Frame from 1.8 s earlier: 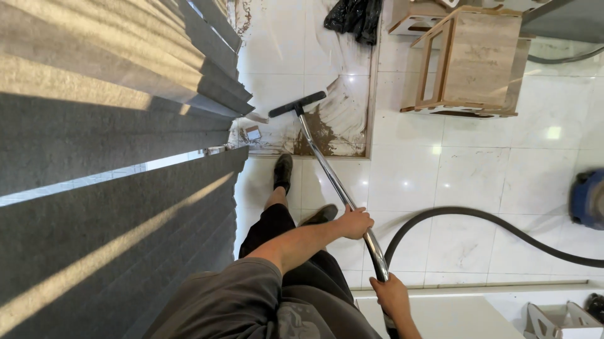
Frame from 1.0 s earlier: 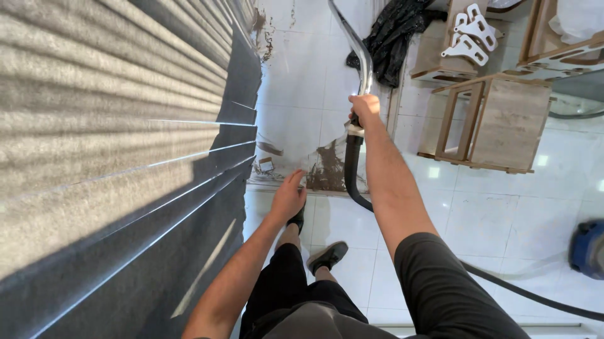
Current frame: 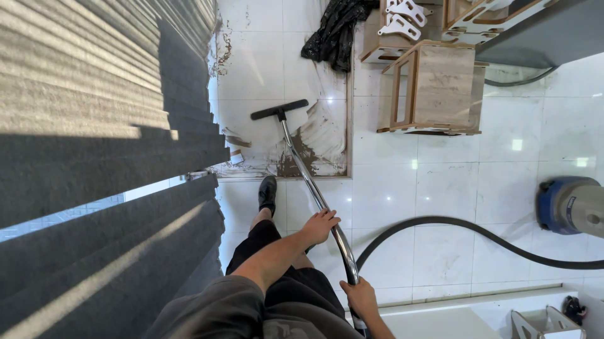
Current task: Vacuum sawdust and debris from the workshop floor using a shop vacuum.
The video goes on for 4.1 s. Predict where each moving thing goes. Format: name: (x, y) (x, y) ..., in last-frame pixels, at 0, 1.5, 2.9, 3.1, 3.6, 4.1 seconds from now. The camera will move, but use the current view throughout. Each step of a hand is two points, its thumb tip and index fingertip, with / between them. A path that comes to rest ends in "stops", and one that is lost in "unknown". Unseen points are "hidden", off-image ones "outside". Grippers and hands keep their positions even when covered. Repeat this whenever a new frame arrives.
chrome vacuum wand with black floor nozzle and hose: (315, 192) (276, 6) (293, 59) (299, 48) (320, 11) (317, 95)
left hand: (323, 229)/(340, 221) (291, 48)/(289, 49) (308, 97)/(307, 93) (325, 88)/(325, 87) (327, 50)/(328, 50) (319, 138)/(320, 141)
right hand: (342, 282)/(349, 288) (271, 65)/(280, 76) (318, 130)/(326, 143) (313, 112)/(320, 123) (318, 79)/(325, 90) (302, 169)/(306, 183)

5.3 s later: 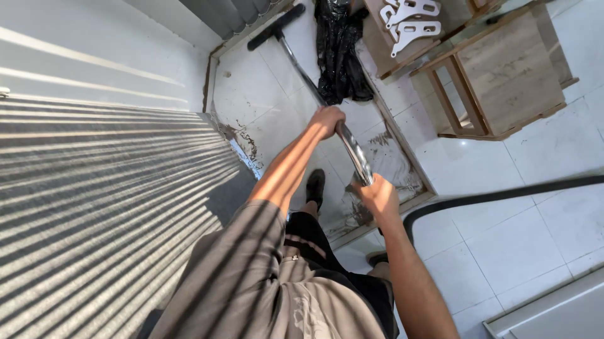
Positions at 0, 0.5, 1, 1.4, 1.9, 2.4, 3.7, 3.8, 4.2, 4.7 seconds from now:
chrome vacuum wand with black floor nozzle and hose: (321, 100) (336, 121) (334, 125) (348, 188) (325, 99) (302, 108) (377, 225) (368, 217) (305, 133) (291, 164)
left hand: (336, 127)/(344, 123) (361, 155)/(364, 149) (355, 159)/(357, 154) (374, 228)/(375, 230) (343, 130)/(350, 122) (330, 129)/(330, 124) (414, 274)/(409, 276) (405, 257)/(399, 256) (335, 158)/(336, 156) (317, 187)/(319, 182)
right hand: (351, 186)/(367, 188) (376, 208)/(389, 211) (365, 213)/(375, 215) (392, 295)/(403, 301) (355, 184)/(368, 185) (361, 174)/(370, 174) unknown

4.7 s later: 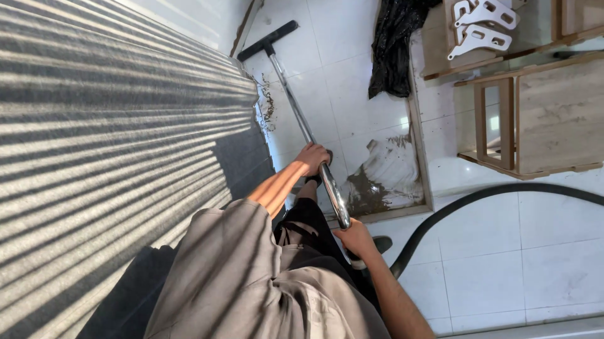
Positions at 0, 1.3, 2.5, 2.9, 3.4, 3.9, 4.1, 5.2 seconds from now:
chrome vacuum wand with black floor nozzle and hose: (308, 137) (321, 176) (330, 203) (307, 217) (328, 247) (362, 293) (393, 311) (346, 239)
left hand: (325, 168)/(328, 164) (335, 196)/(337, 192) (350, 224)/(351, 220) (325, 229)/(327, 227) (347, 262)/(348, 258) (391, 308)/(392, 305) (423, 322)/(427, 318) (369, 244)/(370, 237)
right hand: (333, 233)/(342, 234) (358, 269)/(364, 270) (361, 302)/(372, 305) (339, 311)/(349, 313) outside outside outside (396, 329)/(407, 328)

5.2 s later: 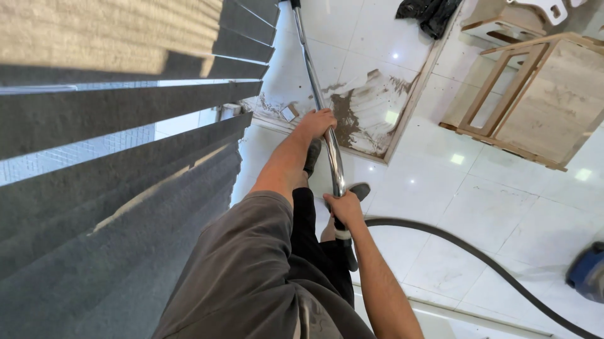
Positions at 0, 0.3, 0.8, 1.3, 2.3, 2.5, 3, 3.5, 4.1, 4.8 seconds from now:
chrome vacuum wand with black floor nozzle and hose: (318, 100) (307, 119) (306, 158) (327, 183) (312, 154) (307, 146) (321, 140) (312, 133) (300, 136) (344, 161)
left hand: (333, 128)/(337, 123) (318, 147)/(325, 140) (322, 185)/(325, 180) (346, 208)/(350, 202) (351, 169)/(354, 168) (345, 159)/(346, 155) (353, 155)/(356, 149) (346, 144)/(351, 138) (329, 149)/(330, 143) (387, 171)/(382, 168)
right hand: (323, 195)/(333, 201) (326, 213)/(336, 217) (339, 258)/(348, 256) (372, 277)/(383, 277) (383, 246)/(400, 250) (376, 234)/(397, 234) (386, 223)/(405, 220) (385, 210)/(404, 211) (357, 207)/(375, 205) (433, 247)/(457, 251)

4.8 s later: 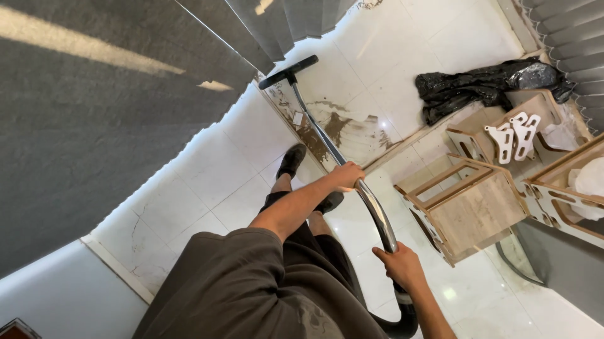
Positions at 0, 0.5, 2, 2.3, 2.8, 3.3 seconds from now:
chrome vacuum wand with black floor nozzle and hose: (337, 157) (318, 136) (363, 198) (380, 223) (381, 134) (322, 187)
left hand: (356, 188)/(355, 184) (329, 162)/(333, 157) (370, 231)/(378, 233) (387, 257)/(391, 261) (369, 163)/(369, 163) (297, 223)/(299, 228)
right hand: (373, 248)/(387, 259) (342, 217)/(354, 223) (398, 300)/(407, 312) (408, 334)/outside (351, 203)/(353, 215) (268, 270)/(263, 284)

